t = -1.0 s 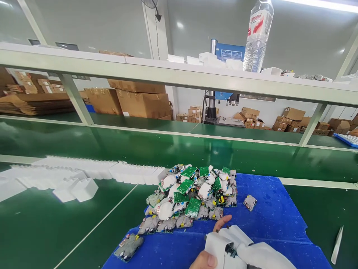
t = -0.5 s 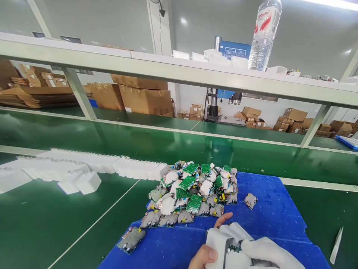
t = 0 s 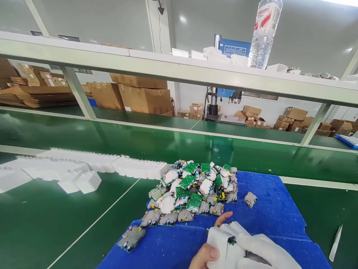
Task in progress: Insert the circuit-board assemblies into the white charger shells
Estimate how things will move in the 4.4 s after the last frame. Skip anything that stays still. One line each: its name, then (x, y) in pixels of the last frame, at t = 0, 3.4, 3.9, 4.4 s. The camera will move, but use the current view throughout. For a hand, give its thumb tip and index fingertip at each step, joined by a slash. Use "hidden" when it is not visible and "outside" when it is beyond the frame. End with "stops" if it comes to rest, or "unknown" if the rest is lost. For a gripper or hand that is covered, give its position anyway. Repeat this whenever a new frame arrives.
first pair of white charger shells: (223, 246) (283, 165) stops
right hand: (233, 240)/(221, 228) (289, 162)/(290, 160) unknown

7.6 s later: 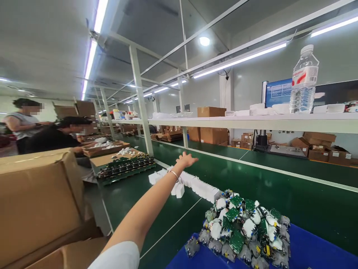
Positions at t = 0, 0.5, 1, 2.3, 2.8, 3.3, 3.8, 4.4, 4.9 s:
second pair of white charger shells: (178, 191) (202, 212) (259, 263) outside outside outside outside outside outside

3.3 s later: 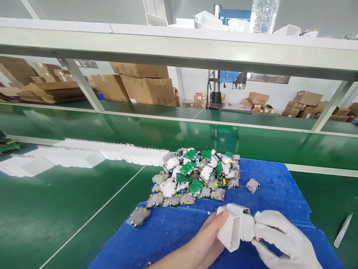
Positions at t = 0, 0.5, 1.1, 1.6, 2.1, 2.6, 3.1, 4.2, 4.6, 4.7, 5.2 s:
second pair of white charger shells: (232, 226) (236, 239) (239, 228) (229, 217) (229, 216) (230, 223) (231, 226) (230, 228) (232, 231) (231, 230) (237, 243)
white-coated circuit board: (248, 227) (248, 240) (250, 231) (238, 217) (238, 215) hidden hidden hidden hidden hidden hidden
grey circuit board with yellow part: (252, 185) (252, 185) (252, 185) (255, 191) (258, 195) (242, 234) (242, 239) (241, 233) (240, 242) (240, 241) (243, 249)
left hand: (228, 212)/(239, 214) (229, 215)/(243, 225) (234, 205)/(249, 216) (225, 199)/(235, 206) (223, 198)/(235, 204) (224, 206)/(238, 203) (223, 210)/(233, 204) (228, 205)/(246, 218) (225, 212)/(238, 210) (224, 213)/(237, 210) (230, 219)/(246, 231)
right hand: (258, 235)/(249, 234) (248, 243)/(238, 219) (251, 219)/(243, 213) (260, 196)/(250, 186) (259, 202)/(258, 188) (251, 245)/(245, 226) (249, 260)/(241, 238) (246, 249)/(240, 232) (242, 250)/(242, 249) (241, 246)/(239, 244) (246, 250)/(234, 213)

